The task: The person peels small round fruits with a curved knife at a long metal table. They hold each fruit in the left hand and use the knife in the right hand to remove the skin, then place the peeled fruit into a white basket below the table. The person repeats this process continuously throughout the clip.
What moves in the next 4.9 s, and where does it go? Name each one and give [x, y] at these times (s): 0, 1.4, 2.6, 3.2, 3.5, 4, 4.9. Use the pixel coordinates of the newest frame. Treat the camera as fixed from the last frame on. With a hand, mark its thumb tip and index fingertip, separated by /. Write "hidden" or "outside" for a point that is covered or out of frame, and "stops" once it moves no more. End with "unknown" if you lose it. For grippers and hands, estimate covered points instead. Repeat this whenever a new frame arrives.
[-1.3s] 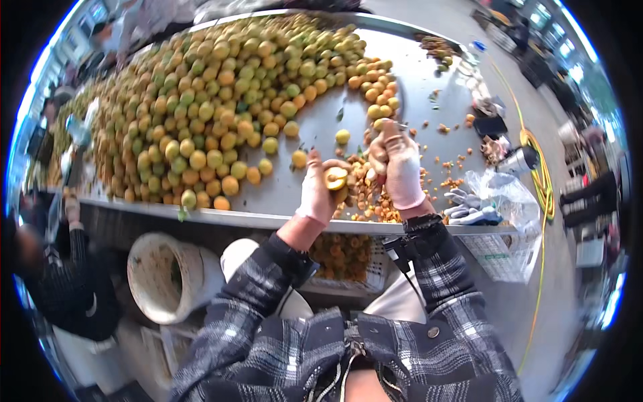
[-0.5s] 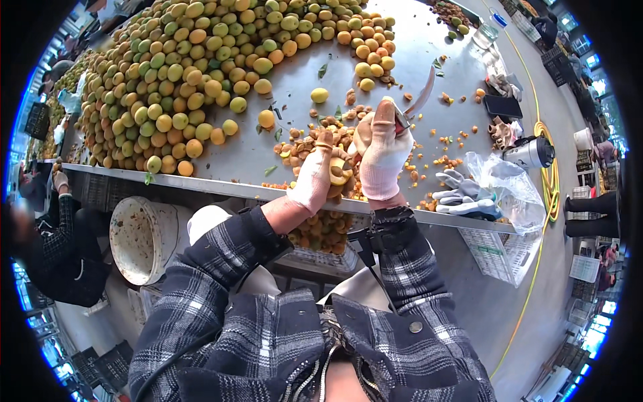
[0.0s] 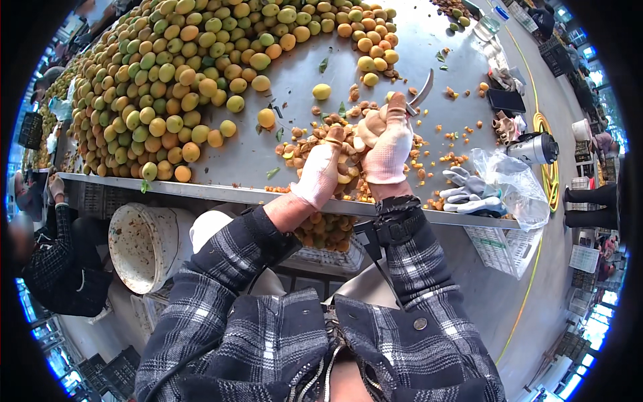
curved knife with red handle: [412, 107] [370, 120] [331, 122] [327, 130] [332, 129] [318, 136] [321, 132]
halved yellow apricot: [343, 168] [323, 251] hidden hidden hidden hidden hidden
yellow-orange apricot: [266, 118] [266, 118] [297, 126] [308, 135] [310, 136] [301, 124] [306, 120]
left hand: [332, 132]/[346, 156] [326, 226]/[336, 239] [297, 131]/[304, 110] [318, 145]/[317, 127] [313, 140]/[317, 131] [290, 115]/[310, 108] [316, 126]/[318, 112]
right hand: [404, 93]/[391, 127] [358, 122]/[367, 124] [338, 131]/[336, 136] [325, 139]/[332, 142] [331, 135]/[325, 145] [320, 145]/[320, 151] [319, 146]/[331, 146]

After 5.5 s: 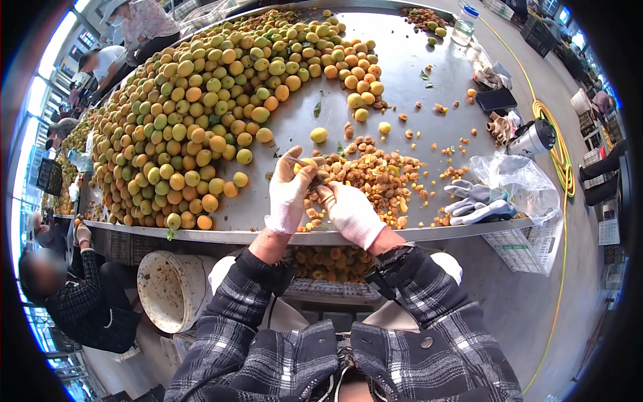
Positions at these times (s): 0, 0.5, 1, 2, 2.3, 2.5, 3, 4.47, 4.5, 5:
curved knife with red handle: [318, 179] [336, 168] [352, 149] [374, 136] [371, 137] [372, 136] [333, 166] [321, 175] [321, 175] [325, 179]
yellow-orange apricot: [305, 168] [306, 172] [333, 171] hidden hidden hidden hidden hidden hidden hidden
yellow-green apricot: [318, 135] [318, 135] [318, 135] [318, 135] [318, 135] [323, 137] [314, 180] [308, 167] stops
left hand: [308, 168]/[307, 154] [297, 168]/[314, 163] [334, 185]/[334, 163] [316, 198]/[316, 192] [317, 139]/[324, 126] [327, 142]/[333, 131] [303, 164]/[319, 181] [292, 154]/[314, 155] [294, 154]/[315, 155] [314, 163]/[306, 143]
right hand: [320, 189]/[323, 193] [325, 192]/[337, 182] [345, 167]/[344, 175] [372, 150]/[369, 155] [369, 149]/[370, 148] [370, 147]/[371, 150] [337, 175]/[339, 177] [327, 179]/[316, 195] [326, 182]/[316, 196] [325, 191]/[333, 191]

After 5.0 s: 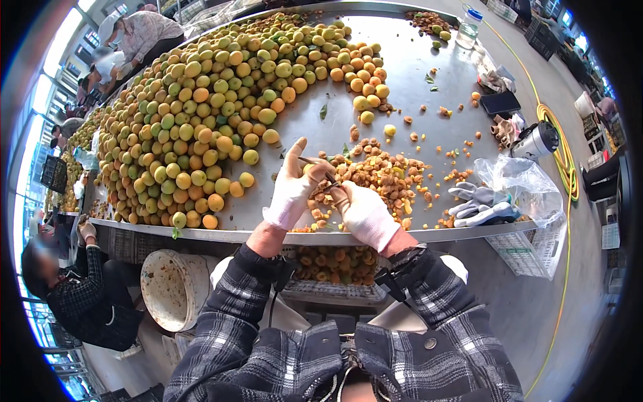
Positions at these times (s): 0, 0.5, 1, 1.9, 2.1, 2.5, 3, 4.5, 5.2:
curved knife with red handle: [331, 180] [336, 176] [338, 176] [331, 178] [331, 178] [365, 160] [350, 161] [398, 143] [422, 139]
yellow-green apricot: [312, 170] [316, 162] [321, 162] [321, 169] [325, 170] [313, 170] [336, 175] [352, 198] [344, 208]
left hand: [321, 163]/[313, 144] [316, 164]/[331, 155] [310, 158]/[337, 157] [328, 170]/[327, 159] [328, 175]/[330, 160] [310, 172]/[314, 157] [319, 168]/[332, 155] [343, 179]/[352, 188] [343, 180]/[357, 193]
right hand: [331, 192]/[338, 192] [336, 189]/[344, 187] [338, 186]/[346, 185] [332, 190]/[342, 191] [334, 188]/[332, 196] [353, 176]/[363, 176] [345, 178]/[354, 173] [387, 137]/[379, 151] [417, 132]/[401, 146]

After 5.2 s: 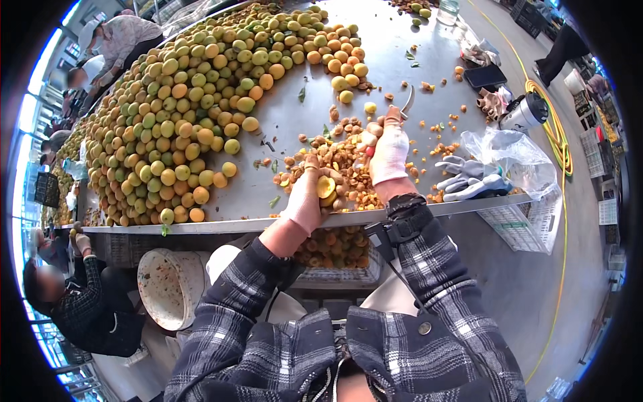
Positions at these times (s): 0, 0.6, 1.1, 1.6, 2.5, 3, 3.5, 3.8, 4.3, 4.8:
curved knife with red handle: [401, 114] [382, 107] [357, 115] [313, 148] [311, 158] [309, 153] [313, 162] stops
greenish apricot: [232, 147] [232, 147] [242, 145] [286, 159] [296, 163] [288, 150] [293, 153] stops
left hand: [322, 161]/[338, 174] [303, 227]/[311, 229] [240, 146]/[232, 142] [270, 144]/[296, 144] [288, 158]/[299, 157] [272, 141]/[290, 135] [276, 143]/[292, 136] [290, 143]/[293, 134] [298, 149]/[304, 142] [289, 145]/[306, 134]
right hand: [395, 107]/[380, 123] [384, 113]/[363, 122] [353, 122]/[343, 134] [317, 154]/[318, 161] [307, 169]/[320, 170] [315, 156]/[311, 177] [312, 171]/[322, 174] [313, 173]/[324, 173] stops

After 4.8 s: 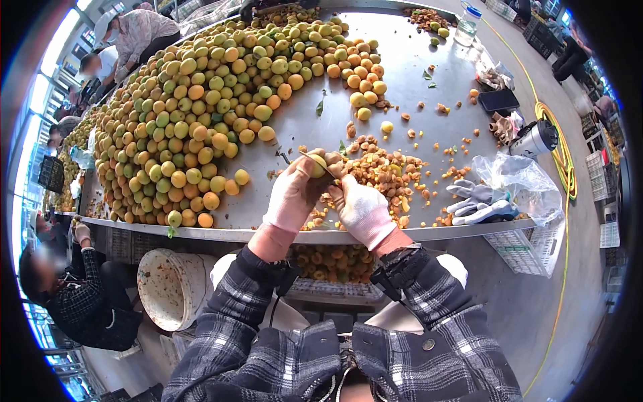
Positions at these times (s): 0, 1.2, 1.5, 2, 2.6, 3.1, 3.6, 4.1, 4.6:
curved knife with red handle: [334, 177] [329, 182] [329, 189] [350, 159] [388, 143] [402, 143] [401, 136] [398, 139] [402, 145]
greenish apricot: [314, 166] [319, 171] [305, 170] [334, 180] [328, 198] [353, 215] [354, 210] [351, 205] [352, 200]
left hand: [310, 160]/[327, 150] [326, 175]/[325, 160] [301, 175]/[306, 158] [330, 181]/[330, 164] [310, 170]/[330, 175] [339, 180]/[359, 195] [340, 181]/[354, 188] [340, 176]/[350, 184] [361, 188]/[358, 187]
right hand: [332, 189]/[344, 187] [328, 189]/[327, 207] [329, 198]/[337, 205] [347, 173]/[354, 169] [367, 148]/[361, 159] [378, 142]/[370, 148] [379, 132]/[374, 145] [384, 132]/[378, 146] [391, 133]/[385, 149]

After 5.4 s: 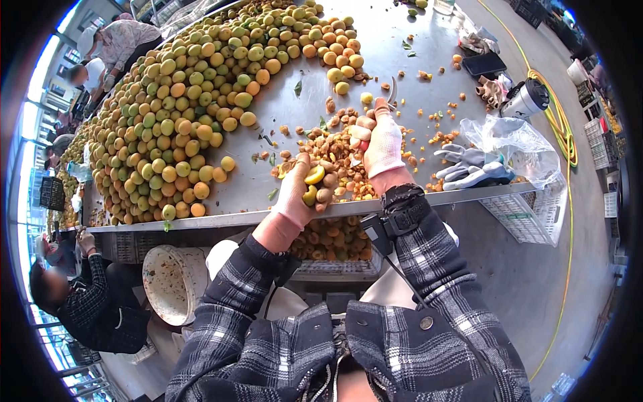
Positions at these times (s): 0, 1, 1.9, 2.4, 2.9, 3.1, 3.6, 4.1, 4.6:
curved knife with red handle: [389, 105] [358, 99] [305, 143] [307, 151] [304, 152] [306, 157] [307, 159] [309, 154] [305, 161]
yellow apricot: [228, 163] [227, 164] [288, 155] [290, 159] [283, 148] [283, 149] [285, 149] [289, 148] [293, 151]
left hand: [306, 152]/[327, 167] [237, 163]/[216, 157] [297, 160]/[298, 142] [301, 161]/[299, 148] [286, 153]/[286, 129] [284, 154]/[286, 130] [288, 153]/[285, 127] [296, 149]/[298, 134] [293, 150]/[293, 132]
right hand: [383, 97]/[373, 115] [359, 104]/[345, 120] [307, 151]/[311, 151] [307, 160]/[318, 160] [309, 154]/[305, 174] [307, 165]/[313, 167] [307, 168]/[320, 168] [308, 167]/[322, 165] [304, 171]/[312, 177]

